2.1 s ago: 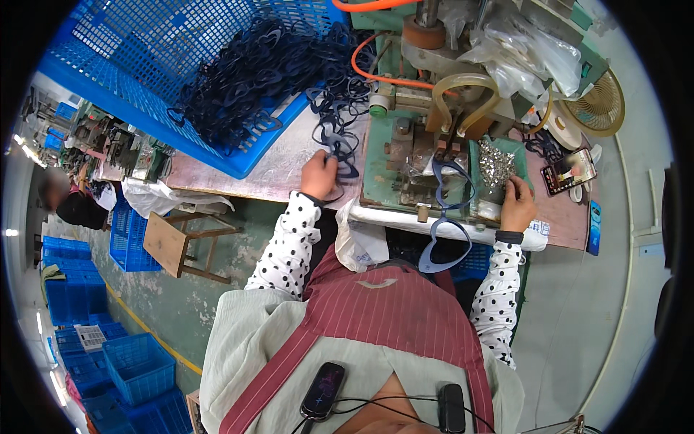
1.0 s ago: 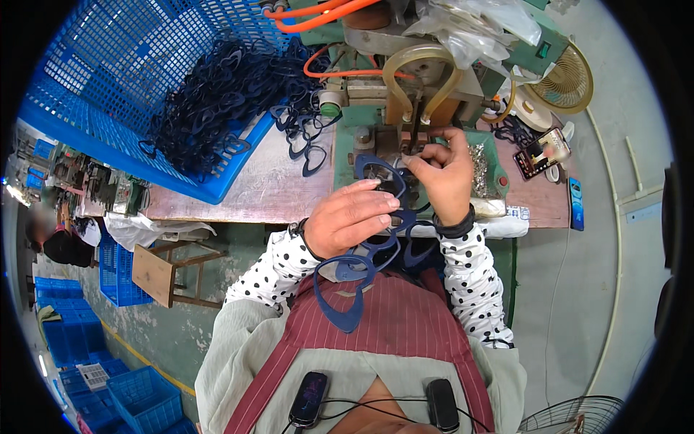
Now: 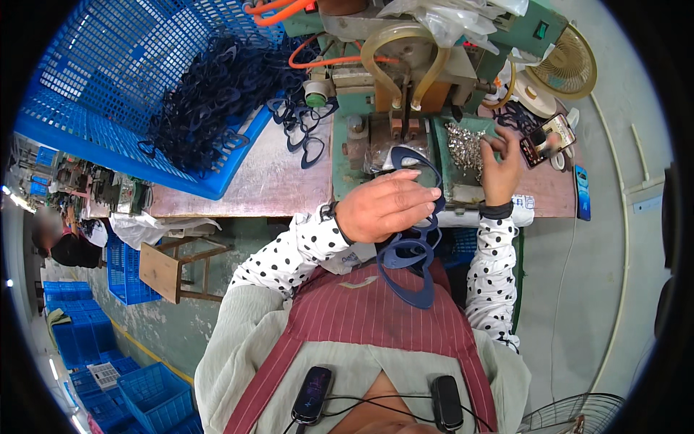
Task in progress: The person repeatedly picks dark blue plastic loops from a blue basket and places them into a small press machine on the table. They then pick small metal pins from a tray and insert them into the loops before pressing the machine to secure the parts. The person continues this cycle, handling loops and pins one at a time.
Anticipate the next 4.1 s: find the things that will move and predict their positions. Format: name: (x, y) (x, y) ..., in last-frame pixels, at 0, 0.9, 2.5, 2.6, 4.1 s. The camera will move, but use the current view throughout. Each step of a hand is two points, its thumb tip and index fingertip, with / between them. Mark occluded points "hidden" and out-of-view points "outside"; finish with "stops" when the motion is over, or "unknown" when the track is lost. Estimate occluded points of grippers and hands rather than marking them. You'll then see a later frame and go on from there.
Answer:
dark blue heart-shaped glasses frame: (415, 206) (409, 224) hidden hidden hidden
dark blue heart-shaped glasses frame: (408, 258) (406, 250) (320, 143) (325, 131) (419, 205)
left hand: (412, 216)/(431, 206) (396, 289)/(421, 248) (295, 123)/(314, 136) (307, 120)/(319, 128) (413, 215)/(417, 203)
right hand: (481, 144)/(492, 131) (586, 158)/(576, 153) (416, 151)/(420, 137) (413, 150)/(419, 134) (493, 157)/(497, 151)

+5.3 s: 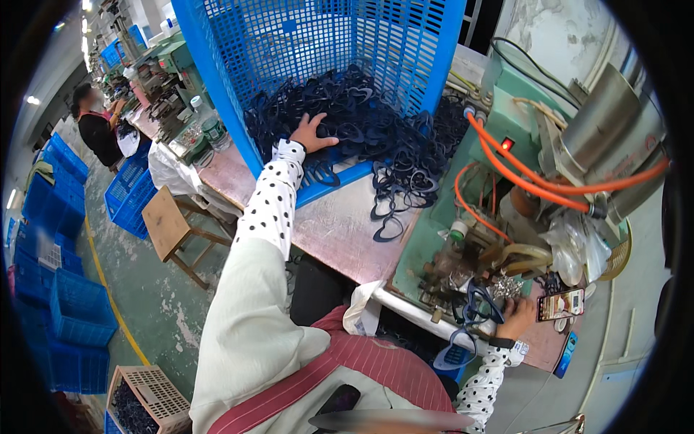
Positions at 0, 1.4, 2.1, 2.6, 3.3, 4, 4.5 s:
dark blue heart-shaped glasses frame: hidden (378, 149) (425, 181) (408, 243) (421, 308) (422, 307) (449, 312)
left hand: (334, 142)/(321, 115) (371, 177)/(385, 165) (462, 226)/(469, 220) (458, 263)/(473, 254) (448, 323)/(472, 322) (446, 325)/(470, 322) (371, 264)/(383, 256)
right hand: (511, 302)/(516, 301) (511, 297)/(514, 295) (477, 279)/(492, 270) (476, 276)/(500, 269) (543, 306)/(554, 317) (503, 301)/(514, 296) (505, 299)/(513, 299)

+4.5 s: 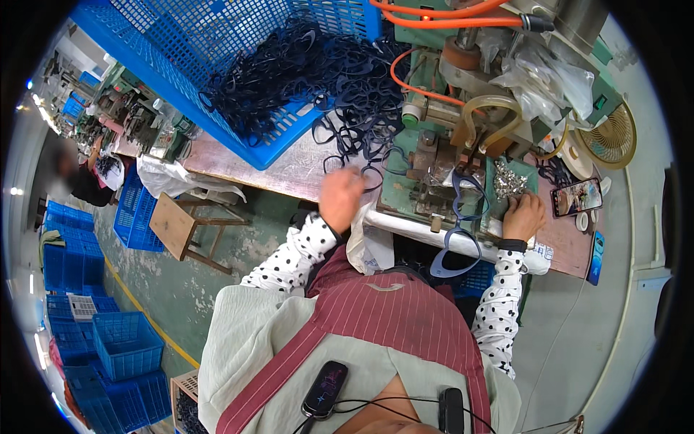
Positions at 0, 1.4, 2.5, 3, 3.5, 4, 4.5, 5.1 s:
dark blue heart-shaped glasses frame: hidden (305, 173) (326, 163) (321, 138) (396, 100) (451, 232) (443, 232) (459, 227)
left hand: (357, 189)/(365, 177) (313, 154)/(313, 160) (320, 162)/(315, 160) (324, 154)/(323, 141) (413, 123)/(422, 111) (445, 236)/(465, 229) (450, 238)/(474, 226) (456, 235)/(475, 225)
right hand: (514, 198)/(522, 196) (518, 201)/(519, 194) (515, 199)/(517, 195) (518, 199)/(519, 193) (470, 175)/(487, 160) (477, 169)/(500, 153) (535, 199)/(543, 194) (526, 201)/(532, 195)

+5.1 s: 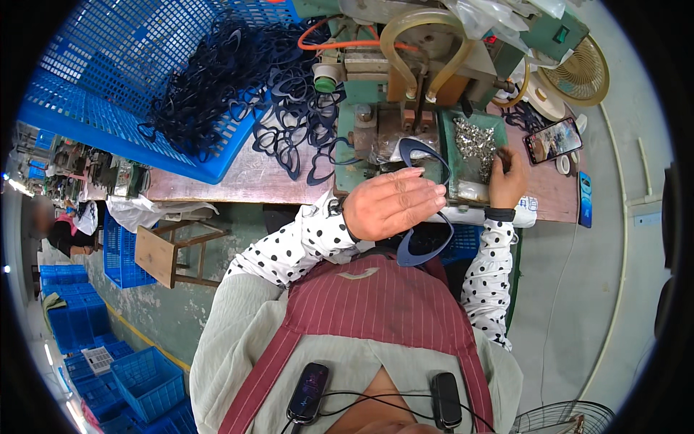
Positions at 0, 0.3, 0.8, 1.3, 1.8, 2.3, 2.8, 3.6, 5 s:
dark blue heart-shaped glasses frame: (423, 203) (424, 203) (423, 192) (423, 192) (434, 212) hidden hidden hidden hidden
dark blue heart-shaped glasses frame: hidden hidden hidden (281, 142) (405, 200) (406, 211) (414, 208) (422, 200) (437, 212)
left hand: (421, 213)/(439, 199) (420, 207)/(440, 198) (341, 191)/(348, 178) (281, 158)/(280, 145) (412, 205)/(431, 191) (404, 213)/(424, 207) (413, 210)/(435, 202) (409, 216)/(429, 205) (418, 213)/(436, 200)
right hand: (498, 155)/(503, 148) (485, 170)/(495, 161) (493, 146)/(493, 142) (491, 155)/(491, 149) (430, 151)/(439, 131) (411, 139)/(436, 116) (429, 137)/(453, 112) (484, 156)/(487, 154) (425, 149)/(441, 127)

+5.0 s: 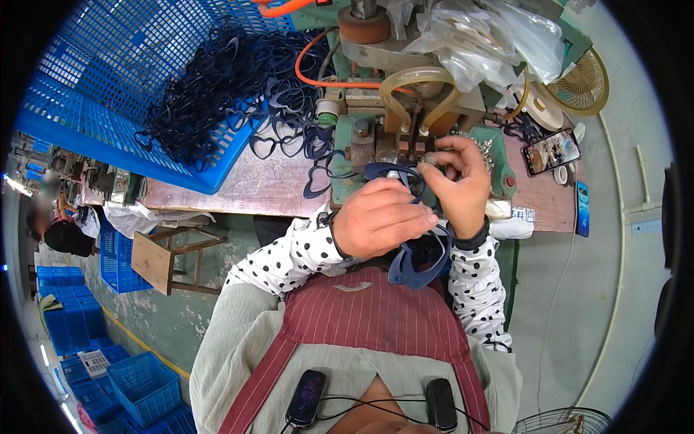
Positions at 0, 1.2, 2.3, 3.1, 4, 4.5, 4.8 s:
dark blue heart-shaped glasses frame: hidden hidden (306, 151) (326, 129) (329, 118) (418, 229) (414, 220)
left hand: (413, 231)/(431, 219) (393, 232)/(409, 214) (312, 162)/(314, 152) (333, 130)/(337, 121) (339, 126)/(338, 118) (413, 238)/(433, 228) (415, 231)/(433, 219)
right hand: (421, 165)/(438, 142) (469, 169)/(471, 167) (521, 175)/(523, 172) (429, 162)/(433, 152) (406, 150)/(433, 139) (440, 145)/(469, 125) (491, 168)/(498, 162)

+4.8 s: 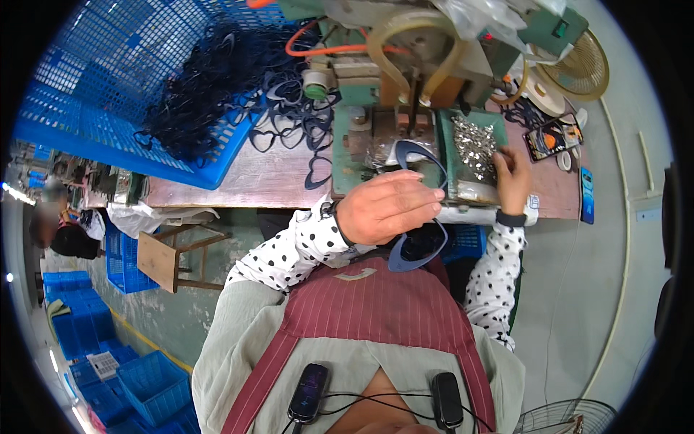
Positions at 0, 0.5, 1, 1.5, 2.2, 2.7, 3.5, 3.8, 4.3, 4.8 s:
dark blue heart-shaped glasses frame: hidden hidden hidden (258, 143) (324, 92) (329, 95) (419, 207) stops
dark blue heart-shaped glasses frame: hidden hidden hidden hidden hidden hidden hidden hidden (261, 130) (382, 189)
left hand: (419, 218)/(437, 205) (365, 173)/(369, 149) (311, 117)/(298, 119) (250, 133)/(256, 137) (322, 104)/(329, 103) (333, 108)/(334, 99) (418, 221)/(437, 205) (372, 198)/(375, 184) (265, 134)/(258, 128) (392, 198)/(409, 187)
right hand: (496, 155)/(502, 149) (481, 157)/(485, 156) (483, 152)/(487, 152) (483, 151)/(486, 147) (416, 147)/(433, 122) (412, 140)/(440, 112) (476, 158)/(485, 155) (487, 155)/(490, 153) (480, 156)/(482, 157) (445, 148)/(446, 133)

